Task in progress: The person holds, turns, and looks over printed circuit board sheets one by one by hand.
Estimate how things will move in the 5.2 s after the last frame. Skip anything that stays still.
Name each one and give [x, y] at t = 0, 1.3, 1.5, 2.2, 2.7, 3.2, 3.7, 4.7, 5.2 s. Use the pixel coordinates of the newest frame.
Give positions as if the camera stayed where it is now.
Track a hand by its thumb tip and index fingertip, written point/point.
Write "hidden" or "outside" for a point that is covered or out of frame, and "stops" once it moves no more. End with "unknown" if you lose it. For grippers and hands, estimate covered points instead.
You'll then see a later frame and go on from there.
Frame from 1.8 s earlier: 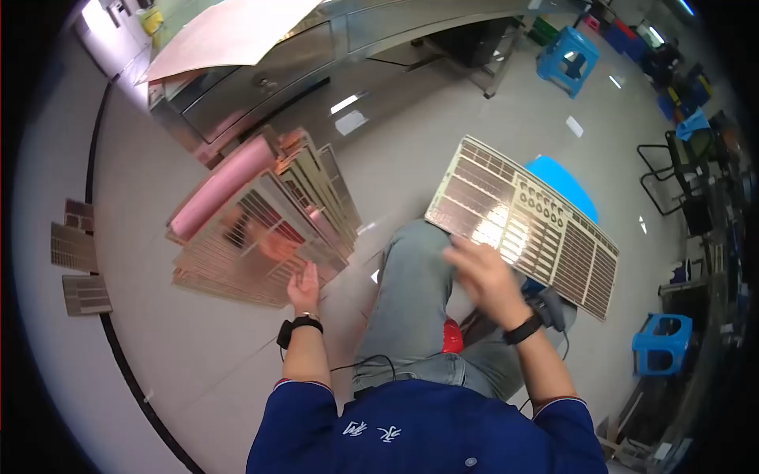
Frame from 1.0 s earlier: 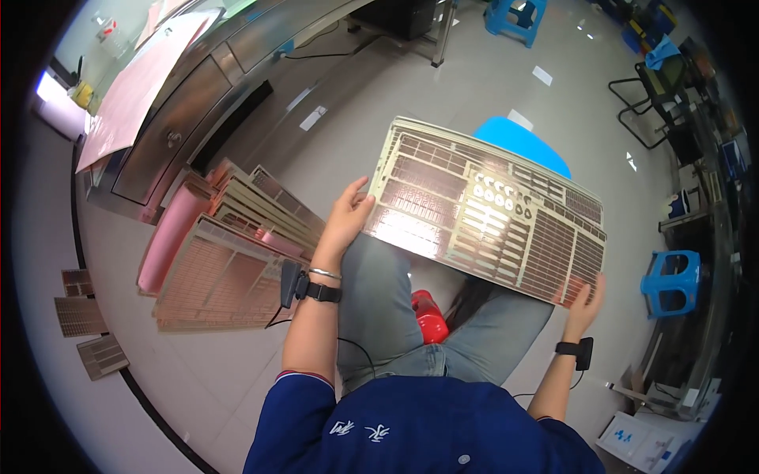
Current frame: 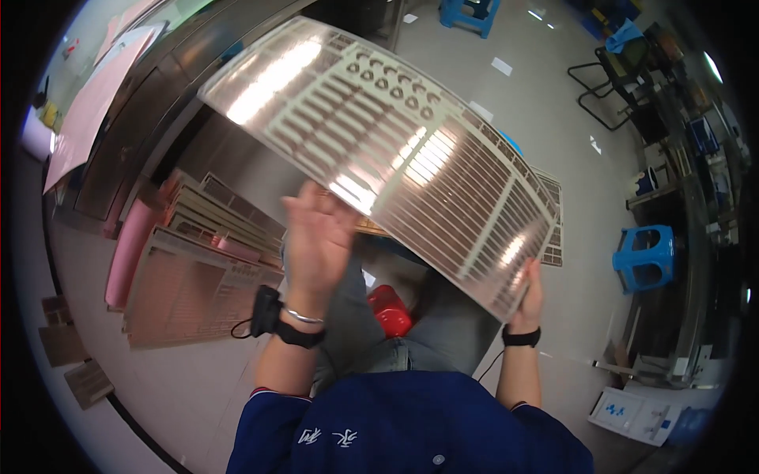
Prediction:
copper circuit board sheet: [397, 160] [444, 209] [466, 196] [440, 219] [416, 242] [422, 241] [470, 237] [492, 274] [430, 253]
left hand: [285, 198]/[330, 170] [350, 225]/[383, 206] [312, 233]/[357, 221] [265, 236]/[281, 234] [234, 242]/[244, 237] [227, 244]/[234, 241] [220, 243]/[228, 240] [180, 251]/[184, 234] [216, 239]/[226, 207]
right hand: [533, 265]/[522, 251] [530, 220]/[517, 200] [544, 214]/[541, 196] [617, 262]/[618, 243] [615, 262]/[609, 245] [608, 263]/[603, 247] [600, 264]/[591, 246] [604, 260]/[606, 245] [581, 257]/[568, 246]

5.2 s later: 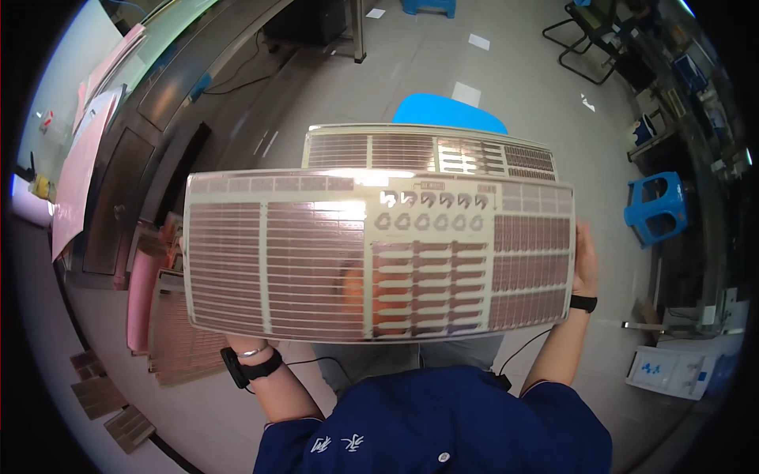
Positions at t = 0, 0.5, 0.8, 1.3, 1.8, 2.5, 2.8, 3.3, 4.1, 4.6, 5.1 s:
copper circuit board sheet: [377, 255] [341, 186] [332, 196] [396, 190] [418, 202] [387, 189] [370, 197] [354, 222] [283, 361] [210, 321] [194, 325]
left hand: [208, 271]/[213, 240] [329, 262]/[340, 228] [328, 253]/[324, 219] [272, 240]/[312, 205] [301, 264]/[301, 237] [312, 272]/[322, 248] [275, 279]/[283, 257] [274, 296]/[282, 276] [290, 365]/[291, 349] [250, 328]/[254, 317] [283, 220]/[286, 208]
right hand: [580, 222]/[563, 212] [514, 237]/[492, 223] [547, 225]/[504, 206] [529, 196]/[521, 175] [586, 219]/[575, 201] [570, 231]/[559, 214] [568, 238]/[556, 210] [578, 224]/[567, 193] [302, 382]/[286, 383] [394, 255]/[373, 241] [549, 212]/[552, 201]

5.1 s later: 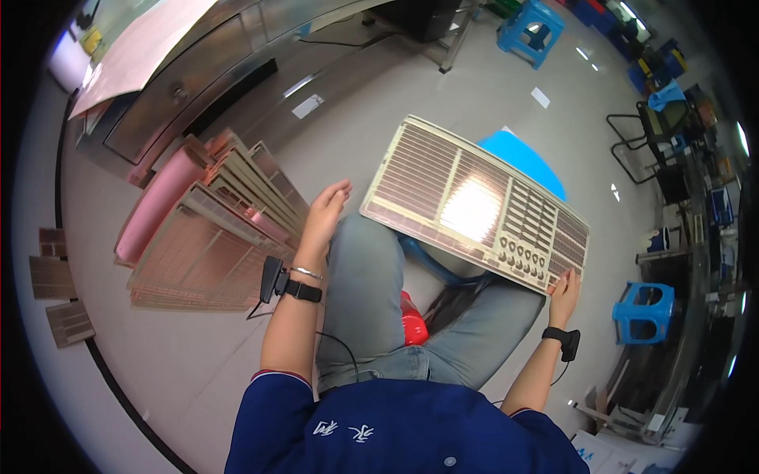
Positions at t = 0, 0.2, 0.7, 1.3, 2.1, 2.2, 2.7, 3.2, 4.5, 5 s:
copper circuit board sheet: [480, 204] [487, 206] [487, 205] [467, 229] [486, 240] [480, 249] [469, 258] [454, 253] [473, 261] [468, 254]
left hand: [338, 190]/[343, 180] [373, 188]/[375, 179] [358, 220]/[360, 189] [265, 224]/[272, 202] [237, 225]/[260, 209] [239, 220]/[269, 206] [288, 219]/[312, 225] [290, 213]/[312, 220] [266, 221]/[282, 225] [262, 221]/[284, 227]
right hand: [564, 280]/[569, 272] [560, 281]/[568, 271] [576, 282]/[585, 273] [598, 295]/[597, 283] [599, 297]/[598, 283] [601, 299]/[599, 286] [604, 308]/[602, 296] [612, 308]/[611, 296] [616, 311]/[609, 292] [611, 308]/[606, 292]

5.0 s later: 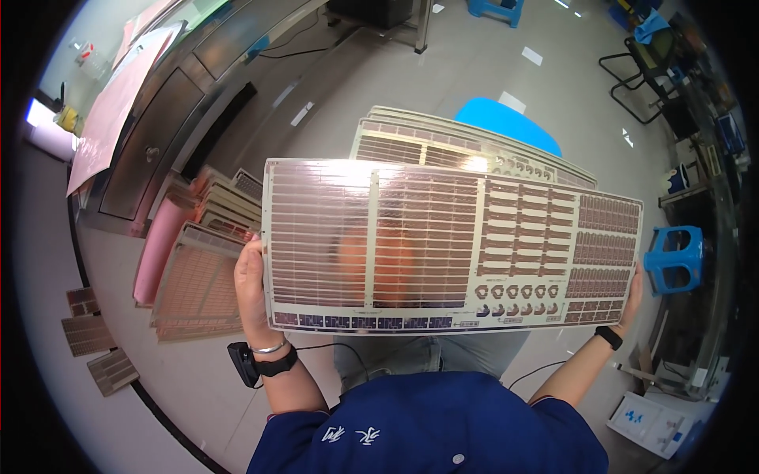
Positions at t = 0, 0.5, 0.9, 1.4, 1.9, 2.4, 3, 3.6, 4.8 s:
copper circuit board sheet: [460, 246] [465, 254] [499, 253] [510, 254] [510, 252] [501, 229] [456, 252] [456, 189] [530, 230]
left hand: [250, 250]/[273, 250] [247, 243]/[271, 241] [245, 244]/[271, 235] [246, 247]/[271, 237] [246, 247]/[271, 237] [226, 258]/[229, 243] [269, 234]/[271, 207] [427, 250]/[413, 210] [398, 258]/[380, 211]
right hand: [639, 273]/[632, 255] [642, 272]/[635, 253] [641, 270]/[633, 251] [634, 268]/[626, 250] [632, 266]/[624, 248] [643, 278]/[641, 264] [615, 268]/[606, 258] [588, 270]/[564, 241] [627, 278]/[624, 259]

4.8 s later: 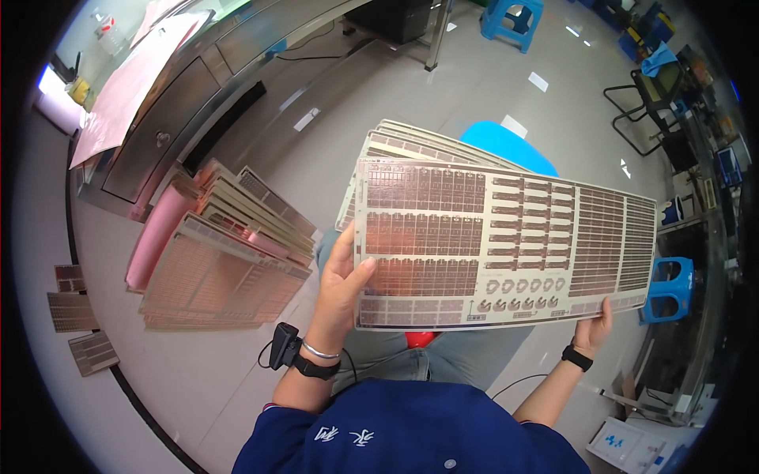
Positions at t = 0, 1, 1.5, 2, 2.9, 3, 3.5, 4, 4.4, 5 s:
copper circuit board sheet: [510, 246] [492, 242] [488, 238] [476, 206] [474, 198] [476, 198] [464, 200] [468, 214] [476, 224] [478, 313]
left hand: [377, 262]/[365, 218] [345, 245]/[348, 216] [299, 253]/[320, 225] [391, 267]/[399, 240] [304, 254]/[314, 230] [302, 255]/[312, 231] [302, 257]/[314, 230] [294, 258]/[307, 229] [243, 242]/[254, 221] [281, 252]/[282, 248]
right hand: [609, 299]/[606, 281] [605, 295]/[604, 275] [598, 296]/[596, 272] [583, 286]/[580, 262] [597, 303]/[591, 268] [596, 304]/[590, 267] [592, 300]/[585, 268] [600, 283]/[593, 263] [600, 277]/[594, 257] [644, 290]/[648, 276]

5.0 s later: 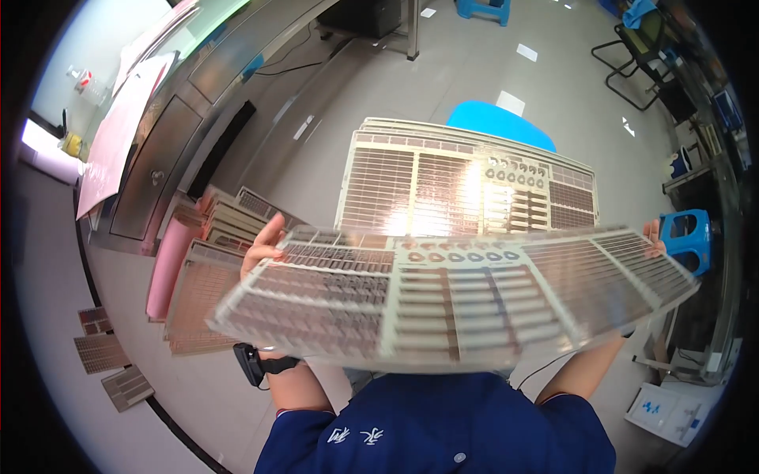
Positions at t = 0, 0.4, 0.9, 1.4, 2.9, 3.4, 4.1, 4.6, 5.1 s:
copper circuit board sheet: [457, 296] [444, 262] [394, 300] [297, 341] [223, 298] stops
copper circuit board sheet: [468, 190] [468, 190] [468, 190] [468, 190] [436, 224] [410, 220] [483, 209] [329, 251] [338, 265]
left hand: [276, 262]/[277, 258] [310, 255]/[303, 232] [266, 293]/[264, 280] [285, 328]/[282, 320] [346, 210]/[347, 196] [286, 230]/[288, 213] [243, 250]/[248, 232] [274, 242]/[269, 227] [278, 254]/[289, 226]
right hand: [657, 248]/[659, 233] [637, 239]/[640, 222] [640, 198]/[628, 181] [317, 339]/[311, 339] [613, 260]/[609, 259] [621, 248]/[613, 237] [617, 255]/[614, 239] [606, 251]/[602, 234] [594, 234]/[583, 217]

